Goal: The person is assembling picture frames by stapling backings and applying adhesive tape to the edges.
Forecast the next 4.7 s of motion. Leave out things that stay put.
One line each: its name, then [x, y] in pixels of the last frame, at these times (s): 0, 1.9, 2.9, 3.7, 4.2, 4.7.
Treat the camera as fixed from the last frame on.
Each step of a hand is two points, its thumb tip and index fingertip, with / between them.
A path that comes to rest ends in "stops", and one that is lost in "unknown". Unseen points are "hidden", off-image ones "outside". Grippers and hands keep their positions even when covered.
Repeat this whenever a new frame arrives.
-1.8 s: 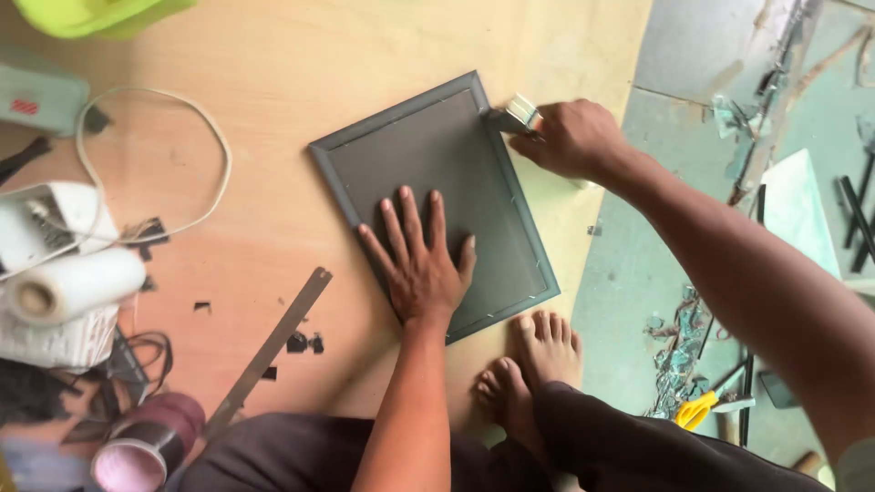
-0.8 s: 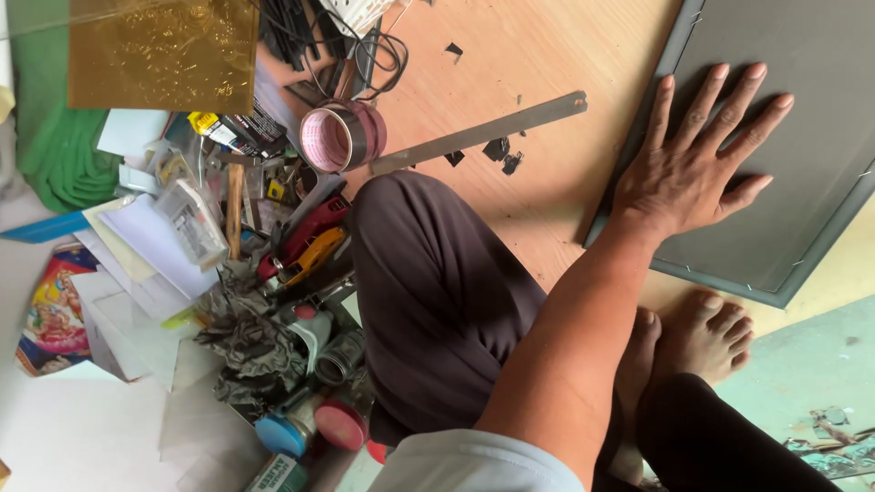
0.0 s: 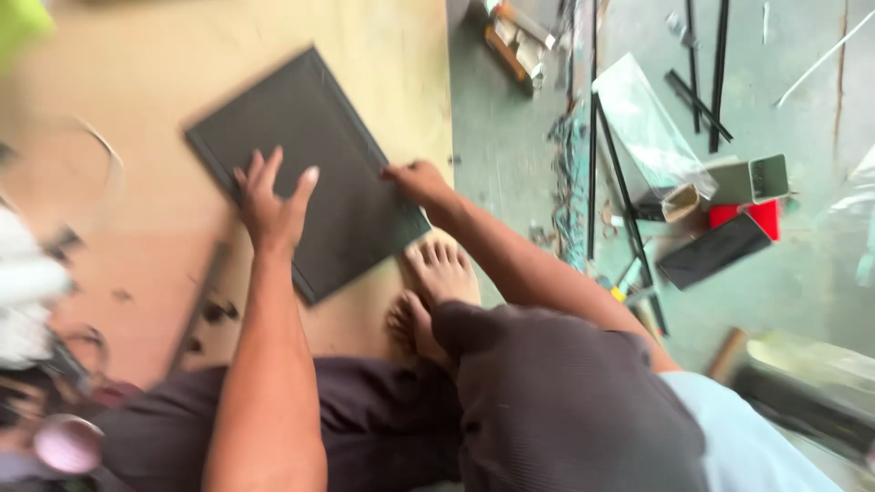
dark picture frame with family photo: [309, 175] hidden outside outside outside outside
brownish checked rag: hidden [749, 329] [356, 269] [641, 229] [332, 474] [615, 344]
right hand: [392, 167]/[405, 176] [777, 348]/[756, 334] [359, 320]/[371, 257] [621, 249]/[694, 135] [367, 485]/[324, 459] [588, 364]/[613, 304]

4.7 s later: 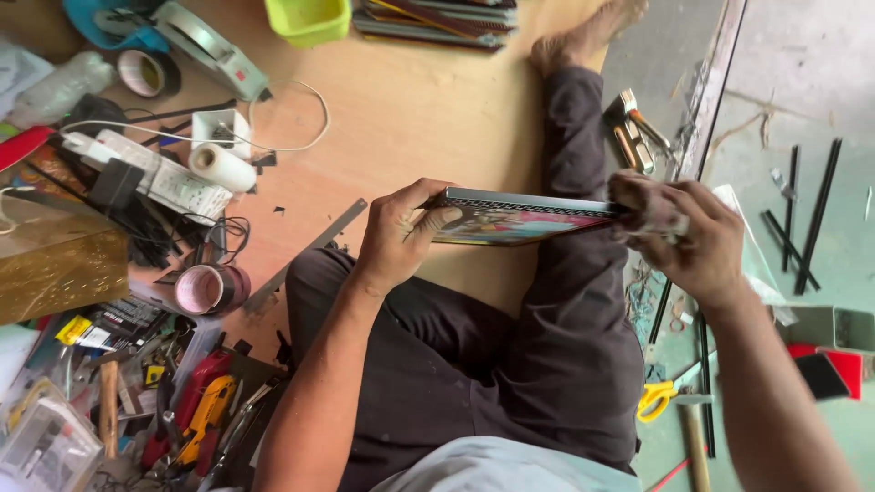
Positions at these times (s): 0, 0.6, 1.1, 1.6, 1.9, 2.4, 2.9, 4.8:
dark picture frame with family photo: [526, 219] [452, 222] [433, 232] [397, 244] [404, 258] [391, 253] [421, 234] hidden
brownish checked rag: [645, 212] [444, 213] [536, 181] [351, 301] [357, 226] [452, 201] [406, 341] [674, 437]
left hand: [460, 207]/[459, 190] [380, 252]/[375, 234] [359, 250]/[357, 235] [311, 264]/[307, 253] [314, 261]/[308, 252] [309, 251]/[309, 242] [340, 246]/[338, 238] unknown
right hand: [628, 229]/[646, 184] [466, 226]/[451, 188] [543, 187]/[540, 166] [363, 341]/[354, 298] [362, 249]/[358, 212] [448, 218]/[452, 198] [405, 328]/[421, 334] [871, 457]/[843, 452]

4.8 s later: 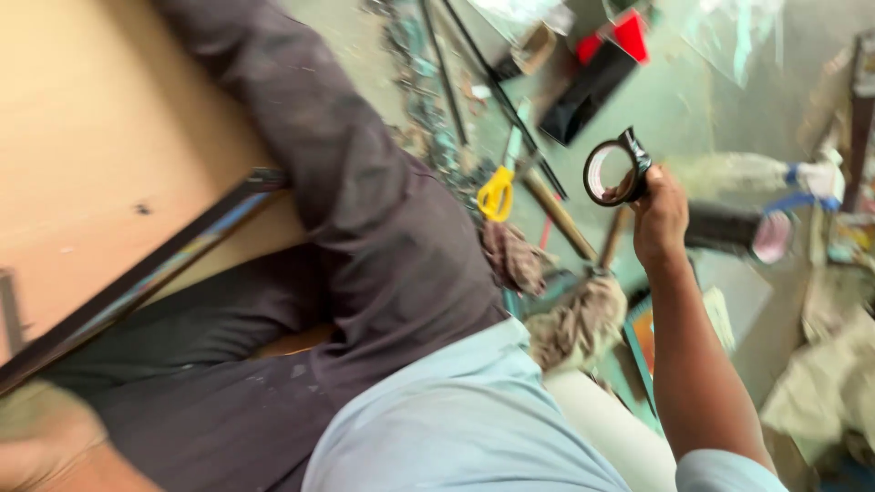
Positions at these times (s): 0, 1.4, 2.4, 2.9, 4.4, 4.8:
dark picture frame with family photo: hidden [171, 286] [171, 286] [171, 286] [104, 340] [94, 345]
black tape roll: [617, 169] outside outside outside [108, 316] [7, 397]
right hand: [650, 173]/[632, 180] [21, 338]/[28, 297] [39, 326]/[34, 283] [25, 284]/[11, 254] [102, 340]/[76, 310] [11, 407]/outside

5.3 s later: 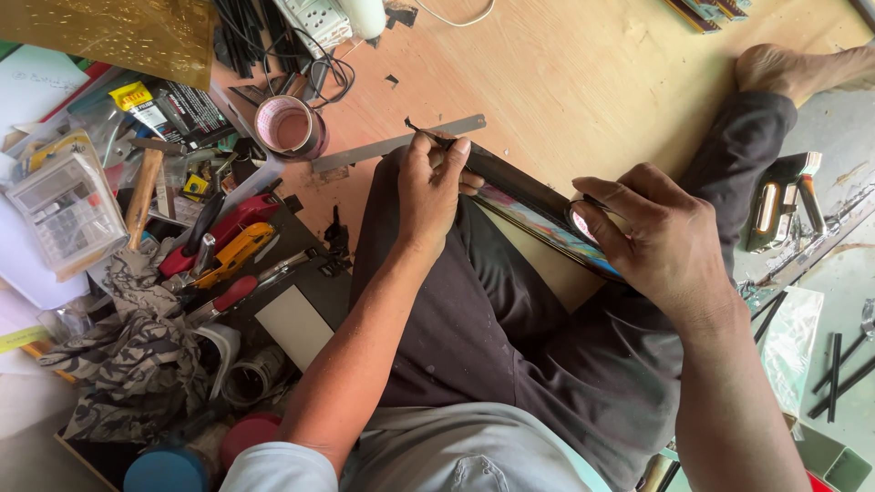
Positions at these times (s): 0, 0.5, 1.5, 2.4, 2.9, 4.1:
dark picture frame with family photo: [547, 219] [550, 214] [553, 204] [564, 187] [575, 176] [652, 205]
black tape roll: [606, 225] [605, 212] [608, 207] [622, 196] [619, 186] [815, 328]
left hand: [464, 137]/[462, 145] [469, 141]/[465, 147] [473, 140]/[475, 125] [487, 126]/[482, 121] [550, 142]/[485, 89] [589, 186]/[608, 127]
right hand: [578, 210]/[581, 183] [573, 197]/[576, 182] [581, 190]/[582, 179] [597, 178]/[600, 167] [597, 172]/[600, 161] [772, 317]/[787, 300]

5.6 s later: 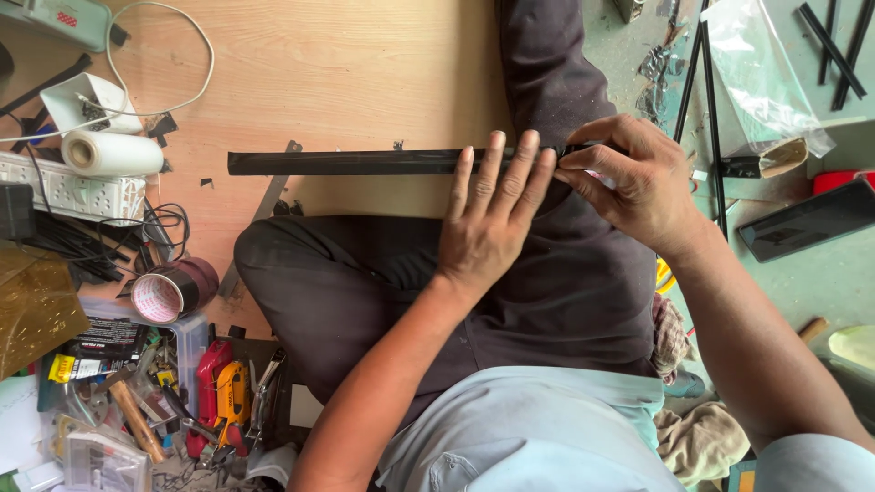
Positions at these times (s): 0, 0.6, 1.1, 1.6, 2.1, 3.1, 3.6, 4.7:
dark picture frame with family photo: [403, 163] [403, 166] [391, 162] [376, 163] [371, 167] [329, 187] [339, 176] [338, 177]
black tape roll: [595, 161] [599, 161] [601, 153] [597, 145] [583, 126] [549, 76] [529, 87] [581, 53]
left hand: [526, 190]/[545, 149] [529, 191]/[547, 160] [425, 186]/[373, 135] [225, 159]/[196, 140] [227, 169]/[244, 176] [220, 195]/[235, 207] [221, 191]/[229, 194] [219, 192]/[233, 206]
right hand: [558, 176]/[567, 164] [545, 176]/[566, 155] [540, 171]/[532, 168] [543, 168]/[531, 166] [515, 150]/[508, 146] [466, 131]/[465, 119] [426, 140]/[424, 126] [341, 170]/[333, 161]

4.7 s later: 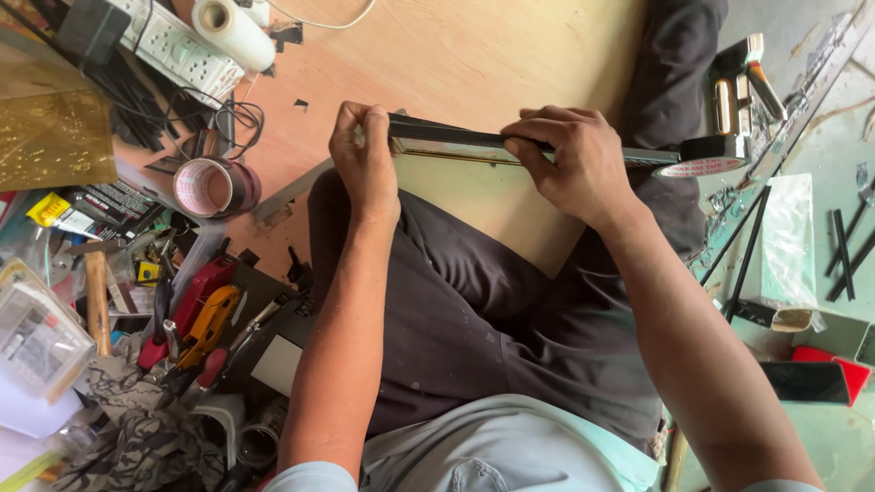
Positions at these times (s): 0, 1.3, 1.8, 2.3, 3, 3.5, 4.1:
dark picture frame with family photo: [513, 148] [521, 145] [525, 143] [526, 137] [516, 138] [519, 176] [500, 181]
left hand: [376, 109]/[380, 128] [338, 118]/[397, 107] [358, 118]/[399, 95] [383, 96]/[404, 112] [376, 115]/[382, 126] [399, 180]/[402, 174] [403, 200]/[399, 178]
right hand: [509, 144]/[506, 133] [413, 126]/[405, 114] [394, 126]/[398, 115] [516, 128]/[509, 97] [669, 161]/[689, 127] [671, 189]/[698, 166] [733, 374]/[742, 385]

